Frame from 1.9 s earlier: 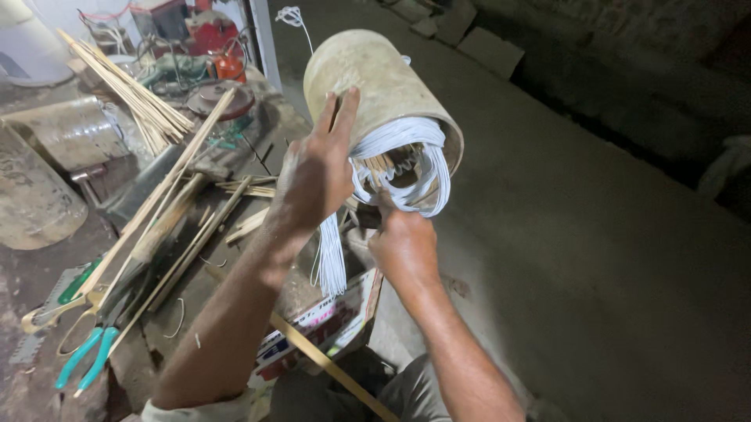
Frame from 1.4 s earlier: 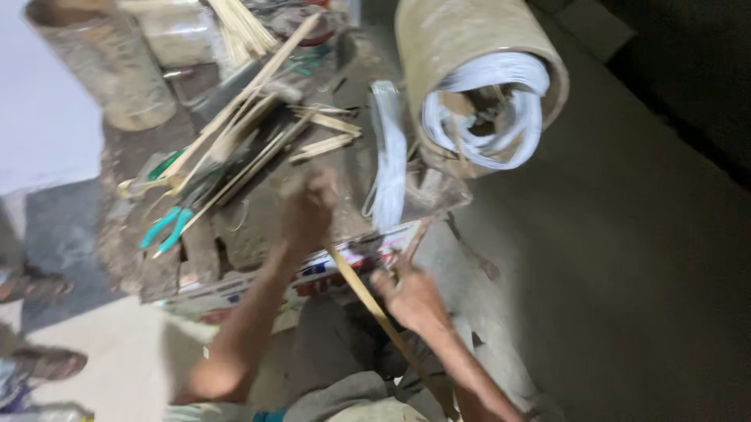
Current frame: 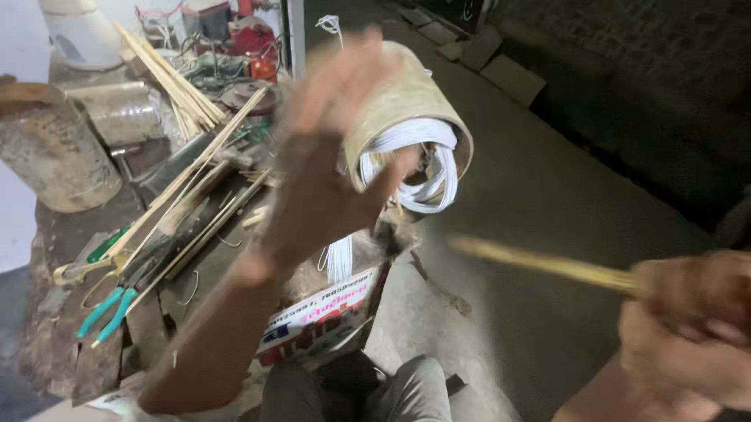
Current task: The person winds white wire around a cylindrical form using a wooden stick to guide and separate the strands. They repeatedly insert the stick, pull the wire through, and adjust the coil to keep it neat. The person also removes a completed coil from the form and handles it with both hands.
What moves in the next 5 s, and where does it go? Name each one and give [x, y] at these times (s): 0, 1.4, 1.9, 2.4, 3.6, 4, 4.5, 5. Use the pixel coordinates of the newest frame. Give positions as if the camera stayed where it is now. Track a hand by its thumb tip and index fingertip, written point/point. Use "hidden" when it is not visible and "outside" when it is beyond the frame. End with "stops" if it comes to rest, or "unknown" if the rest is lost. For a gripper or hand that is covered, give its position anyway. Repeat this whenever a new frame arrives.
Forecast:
cylindrical motor stator housing: [405, 105] [389, 86] [382, 102] [404, 105] [384, 103] [386, 100] [385, 102] [386, 94]
long flat wooden stick: [575, 270] [550, 193] hidden hidden [509, 305] [372, 352] [413, 380] [413, 380]
left hand: [417, 173]/[397, 75] [379, 164]/[379, 111] [375, 171]/[377, 119] [355, 164]/[366, 117] [349, 164]/[351, 108] [342, 158]/[348, 101] [348, 162]/[357, 103] [356, 144]/[386, 88]
right hand: [696, 300]/[686, 295] [459, 138]/[443, 136] unknown

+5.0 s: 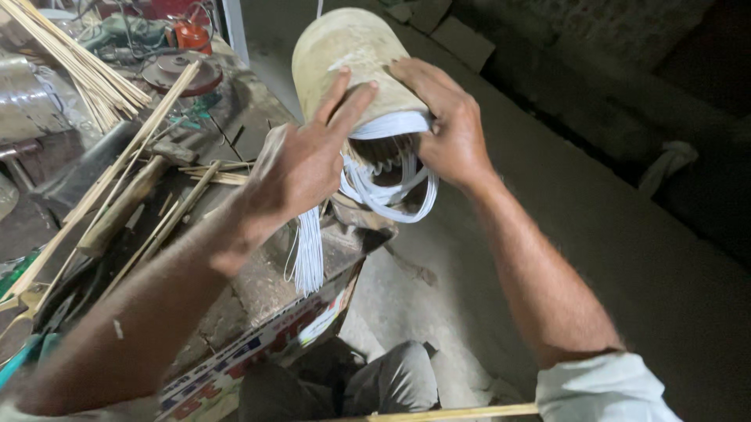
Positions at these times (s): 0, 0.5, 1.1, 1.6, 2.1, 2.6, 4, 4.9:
cylindrical motor stator housing: [361, 88] [378, 92] [382, 96] [382, 96] [382, 96] [382, 96] [377, 101] [374, 97]
white wire coil winding: [390, 170] [389, 182] [394, 180] [395, 183] [393, 184] [389, 178] [394, 163] [363, 164]
left hand: [330, 154]/[366, 85] [360, 121]/[416, 89] [387, 221]/[379, 202] [394, 225]/[379, 204] [382, 229]/[368, 210] [381, 226]/[367, 205] [418, 226]/[400, 193] [420, 202]/[406, 202]
right hand: [409, 121]/[396, 74] [423, 166]/[451, 102] [410, 230]/[416, 204] [414, 220]/[426, 201] [409, 223]/[419, 204] [412, 214]/[417, 203] [430, 178]/[457, 119] [426, 145]/[440, 97]

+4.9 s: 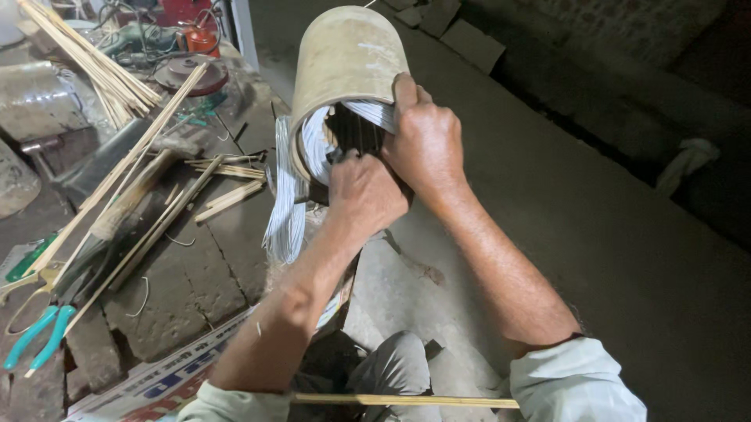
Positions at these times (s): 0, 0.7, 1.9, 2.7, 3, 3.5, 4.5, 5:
cylindrical motor stator housing: [352, 84] [350, 81] [349, 82] [350, 85] [349, 83] [350, 90] [349, 92] [342, 104]
white wire coil winding: [340, 147] [338, 136] [337, 140] [344, 136] [346, 133] [340, 138] [334, 137] [435, 127]
left hand: [394, 182]/[382, 183] [386, 177]/[363, 174] [384, 150]/[376, 145] [307, 163]/[295, 132] [303, 158]/[296, 131] [292, 164]/[287, 137] [365, 175]/[358, 173] [246, 80]/[247, 81]
right hand: [394, 126]/[402, 78] [390, 123]/[398, 84] [392, 135]/[391, 75] [315, 162]/[324, 146] [310, 165]/[324, 162] [303, 169]/[311, 158] [401, 146]/[419, 113] [399, 180]/[420, 153]

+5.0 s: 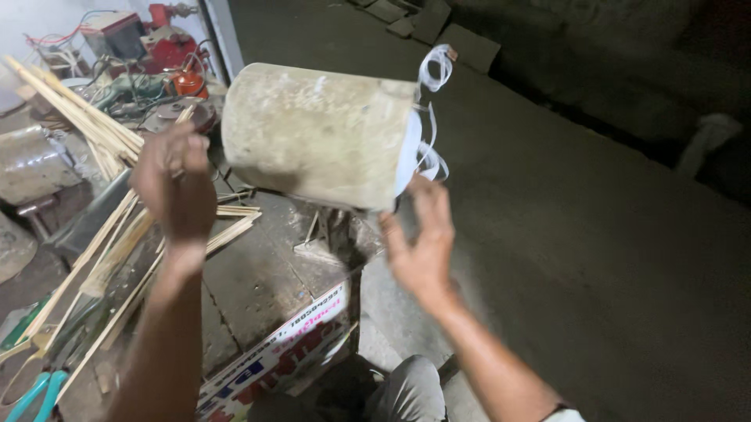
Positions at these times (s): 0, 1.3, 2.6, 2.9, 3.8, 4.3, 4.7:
cylindrical motor stator housing: [319, 137] [333, 128] stops
long flat wooden stick: hidden hidden [506, 311] [488, 319] [507, 305] hidden hidden
white wire coil winding: [417, 152] [354, 196] [363, 187] [363, 184] [362, 185] [356, 192] [355, 200]
left hand: [208, 130]/[209, 130] [383, 248]/[368, 224] [379, 231]/[377, 217] [395, 222]/[380, 225] [375, 234]/[372, 217] [369, 238]/[374, 216] [357, 266]/[348, 233]
right hand: [384, 213]/[404, 182] [383, 288]/[405, 254] [501, 310]/[462, 257] [480, 308]/[445, 243] [506, 325]/[499, 287] [382, 379]/[376, 376] [387, 343]/[385, 333]

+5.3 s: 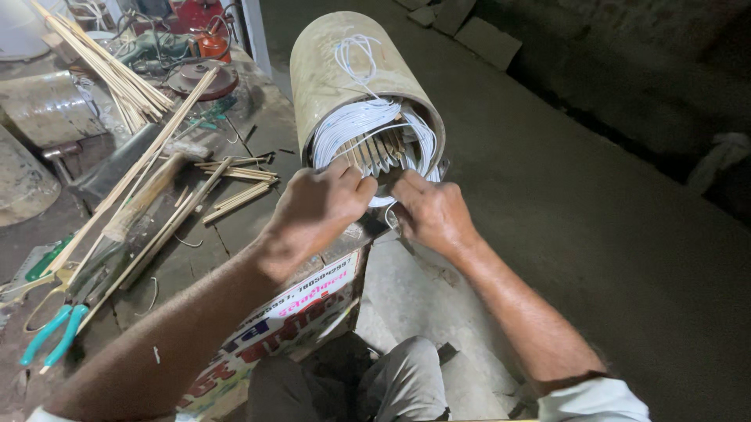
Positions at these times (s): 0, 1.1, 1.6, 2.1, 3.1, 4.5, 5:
short white tie wire: hidden hidden hidden [412, 184] [419, 189] [443, 249] [342, 290]
left hand: [347, 196]/[350, 195] [352, 202]/[355, 197] [355, 200]/[362, 186] [402, 211]/[402, 181] [408, 200]/[395, 186] [383, 184]/[390, 180] [343, 289]/[348, 294]
right hand: [396, 211]/[396, 194] [388, 207]/[394, 202] [389, 212]/[386, 198] [416, 194]/[420, 177] [398, 206]/[410, 196] [455, 272]/[453, 275] [346, 307]/[345, 310]

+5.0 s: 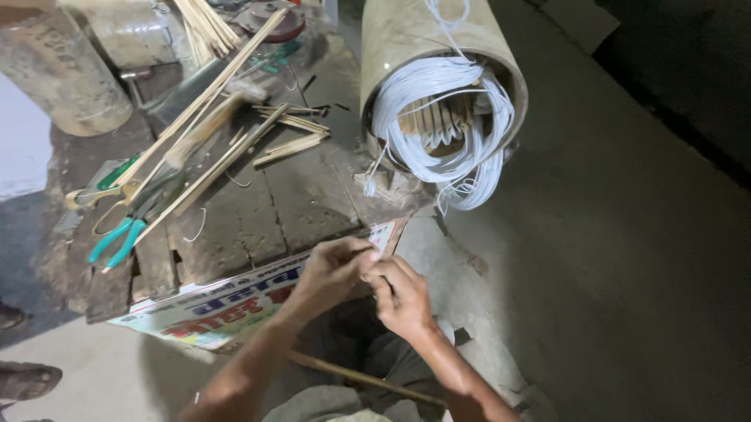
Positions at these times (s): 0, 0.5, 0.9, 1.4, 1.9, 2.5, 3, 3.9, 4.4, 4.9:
short white tie wire: [373, 256] [296, 212] [225, 172] stops
left hand: [374, 256]/[378, 261] [291, 188]/[291, 180] [374, 183]/[377, 173] [395, 214]/[393, 181] [406, 177]/[392, 161] [403, 166]/[401, 149] [406, 185]/[400, 156] [413, 175]/[406, 161] [412, 173]/[406, 160] [414, 183]/[409, 160]
right hand: [374, 273]/[372, 276] [454, 192]/[455, 198] [482, 196]/[478, 198] [473, 199]/[487, 180] [435, 192]/[450, 171] [431, 187]/[451, 168] [431, 195]/[454, 177] [434, 185]/[446, 171] [434, 185]/[450, 169] [431, 190]/[445, 158]

